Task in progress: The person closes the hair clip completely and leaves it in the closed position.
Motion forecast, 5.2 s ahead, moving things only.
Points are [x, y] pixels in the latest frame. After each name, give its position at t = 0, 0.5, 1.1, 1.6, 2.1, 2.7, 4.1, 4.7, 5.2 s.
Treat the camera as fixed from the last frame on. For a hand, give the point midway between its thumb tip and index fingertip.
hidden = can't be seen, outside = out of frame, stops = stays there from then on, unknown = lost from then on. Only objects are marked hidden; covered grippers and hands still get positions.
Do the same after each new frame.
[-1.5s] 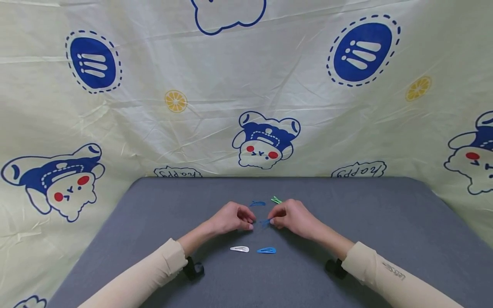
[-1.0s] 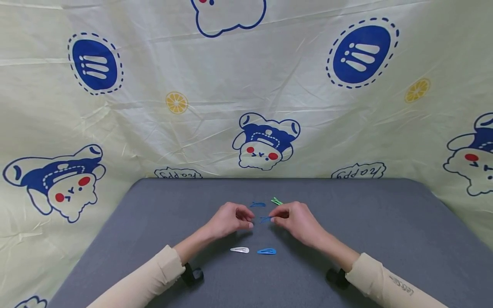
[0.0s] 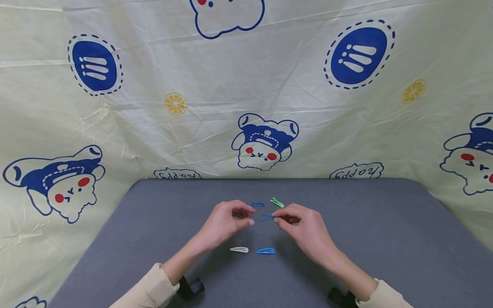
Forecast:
blue snap hair clip: [269, 218] [275, 225] [282, 236] [279, 239] [276, 242] [275, 241] [277, 241] [280, 239] [284, 238]
left hand: [264, 216] [267, 225] [274, 233] [281, 239] [282, 242] [279, 241] [279, 241] [279, 240] [283, 240]
right hand: [282, 218] [288, 224] [294, 234] [293, 237] [289, 240] [290, 240] [291, 237] [289, 240] [294, 238]

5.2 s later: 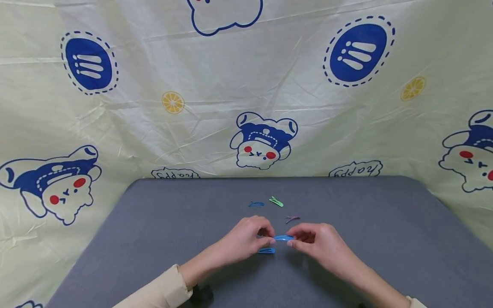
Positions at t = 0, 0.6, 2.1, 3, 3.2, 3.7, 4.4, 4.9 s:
blue snap hair clip: [283, 238] [291, 239] [293, 249] stops
left hand: [283, 240] [291, 241] [293, 250] [290, 247] [287, 241] [269, 223] [255, 206] [256, 202]
right hand: [294, 238] [302, 239] [304, 248] [302, 245] [299, 241] [287, 221] [274, 209] [269, 205]

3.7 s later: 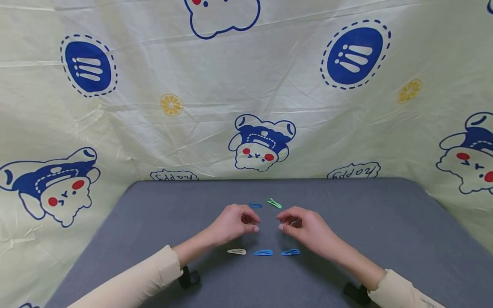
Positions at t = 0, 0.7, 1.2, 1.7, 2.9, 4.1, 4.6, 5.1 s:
blue snap hair clip: [255, 205] [255, 205] [255, 205] [254, 205] [253, 208] [258, 200] [262, 203] [266, 213]
left hand: [267, 225] [254, 208] [254, 204] [253, 205] [253, 206] [252, 201] [255, 205] [256, 215]
right hand: [286, 222] [272, 211] [267, 206] [266, 205] [266, 205] [269, 199] [275, 203] [280, 211]

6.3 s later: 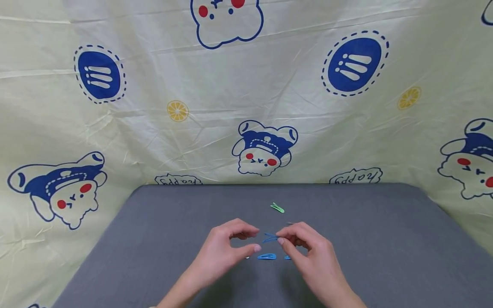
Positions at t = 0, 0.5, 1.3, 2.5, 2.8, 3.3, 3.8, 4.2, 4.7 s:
blue snap hair clip: [271, 238] [268, 241] [268, 244] [265, 243] [264, 245] [258, 250] [250, 259] [245, 262] [241, 266]
left hand: [270, 238] [274, 241] [272, 243] [267, 243] [265, 245] [257, 251] [250, 260] [246, 264] [241, 265]
right hand: [285, 237] [281, 241] [282, 241] [278, 239] [275, 243] [269, 252] [262, 259] [257, 263] [254, 267]

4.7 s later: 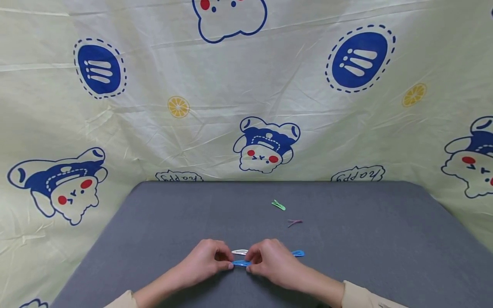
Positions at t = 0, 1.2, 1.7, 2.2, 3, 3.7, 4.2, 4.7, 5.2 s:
left hand: [243, 263] [241, 266] [243, 251] [252, 229] [265, 202] [273, 200] stops
right hand: [255, 265] [253, 268] [257, 257] [272, 240] [295, 209] [293, 202] [289, 204] stops

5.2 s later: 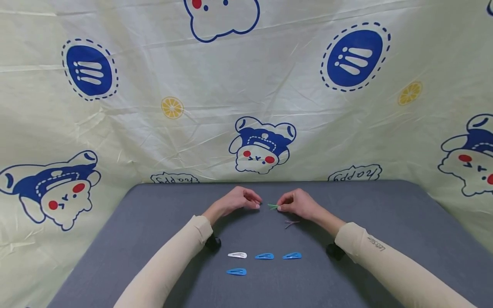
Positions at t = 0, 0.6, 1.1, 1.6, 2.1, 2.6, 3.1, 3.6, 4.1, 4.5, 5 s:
green snap hair clip: [274, 206] [274, 204] [271, 201] [270, 200] [270, 200] [268, 206] [270, 216] [272, 229] [275, 240] [276, 243] [273, 248]
left hand: [269, 202] [269, 200] [266, 199] [265, 198] [261, 200] [261, 206] [260, 216] [265, 229] [268, 239] [273, 241] [279, 248]
right hand: [286, 207] [284, 203] [284, 200] [281, 200] [281, 201] [281, 205] [283, 214] [286, 226] [288, 237] [289, 240] [285, 245]

